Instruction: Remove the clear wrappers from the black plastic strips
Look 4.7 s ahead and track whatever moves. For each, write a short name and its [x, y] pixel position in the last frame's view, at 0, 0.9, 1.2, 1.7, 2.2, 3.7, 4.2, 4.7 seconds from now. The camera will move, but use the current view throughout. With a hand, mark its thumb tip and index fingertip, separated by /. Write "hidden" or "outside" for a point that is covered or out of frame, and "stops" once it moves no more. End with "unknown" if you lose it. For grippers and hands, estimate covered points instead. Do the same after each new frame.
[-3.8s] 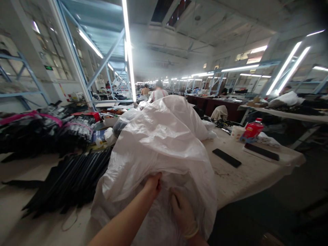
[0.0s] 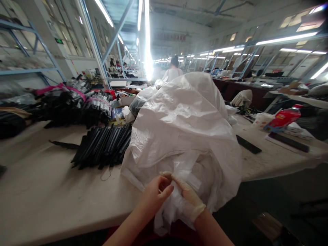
bunch of clear plastic wrappers: [173, 202] [169, 202] [170, 191] [171, 194] [171, 193] [171, 205] [170, 194] [168, 196]
left hand: [169, 186]/[169, 187] [166, 175]/[165, 173] [164, 174]/[163, 171] [167, 188]/[164, 188] [166, 180]/[168, 177] [179, 181]/[175, 172] [169, 175]/[165, 173] [170, 169]/[169, 169]
right hand: [171, 176]/[166, 174] [160, 184]/[155, 189] [157, 196]/[158, 197] [166, 175]/[164, 178] [170, 174]/[163, 175] unknown

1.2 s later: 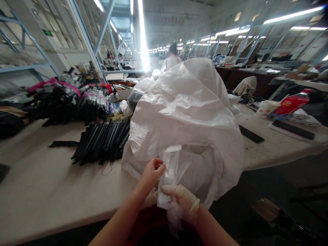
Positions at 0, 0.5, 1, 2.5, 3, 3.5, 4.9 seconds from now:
bunch of clear plastic wrappers: [170, 183] [172, 185] [171, 184] [172, 196] [171, 186] [169, 188] [170, 184]
left hand: [165, 167]/[163, 164] [167, 180]/[164, 180] [167, 173]/[168, 170] [179, 174]/[175, 164] [169, 168]/[165, 166] [170, 161]/[169, 162] [163, 174]/[164, 181]
right hand: [158, 188]/[159, 189] [167, 167]/[165, 171] [170, 166]/[163, 168] unknown

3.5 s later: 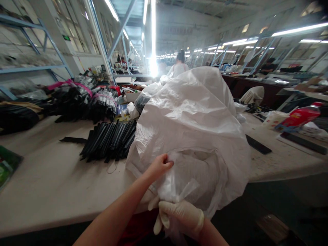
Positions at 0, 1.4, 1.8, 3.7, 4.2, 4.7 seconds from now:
handful of black plastic strips: hidden hidden hidden [121, 140] [109, 145] [102, 154]
left hand: [174, 165]/[173, 165] [167, 177]/[168, 184] [164, 173]/[167, 171] [129, 147]/[126, 143] [116, 142]/[114, 141] [110, 160]/[106, 161]
right hand: [159, 205]/[152, 209] [172, 164]/[170, 169] [165, 170]/[162, 173] unknown

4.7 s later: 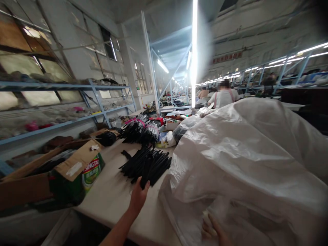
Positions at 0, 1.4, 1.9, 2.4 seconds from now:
bunch of clear plastic wrappers: hidden [218, 237] [211, 238] [204, 239]
handful of black plastic strips: [145, 175] [169, 225] [186, 210] [188, 203]
left hand: [149, 181]/[147, 182] [166, 244]/[169, 240] [181, 223]/[182, 221] [180, 214]/[181, 214]

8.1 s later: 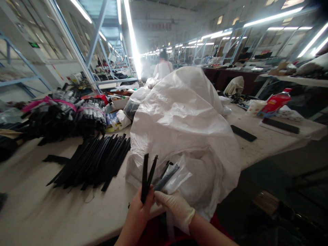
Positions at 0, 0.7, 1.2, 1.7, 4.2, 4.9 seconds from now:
bunch of clear plastic wrappers: [173, 189] [170, 199] [174, 196] [173, 193] hidden [177, 196]
handful of black plastic strips: [150, 180] [158, 180] [153, 176] [154, 174] [158, 181] [157, 177]
left hand: [151, 190]/[153, 189] [155, 190]/[156, 189] [153, 180]/[154, 180] [161, 184]/[159, 187] [153, 190]/[153, 195] [154, 182]/[155, 184]
right hand: [163, 184]/[165, 189] [163, 177]/[159, 184] [174, 172]/[171, 172] [166, 182]/[164, 190] unknown

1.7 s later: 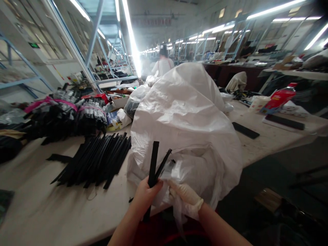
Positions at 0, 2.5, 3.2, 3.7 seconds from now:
handful of black plastic strips: [154, 172] [158, 180] [157, 175] [161, 178]
left hand: [161, 182]/[160, 185] [153, 188]/[153, 193] [154, 180]/[155, 182] [165, 189]/[165, 187]

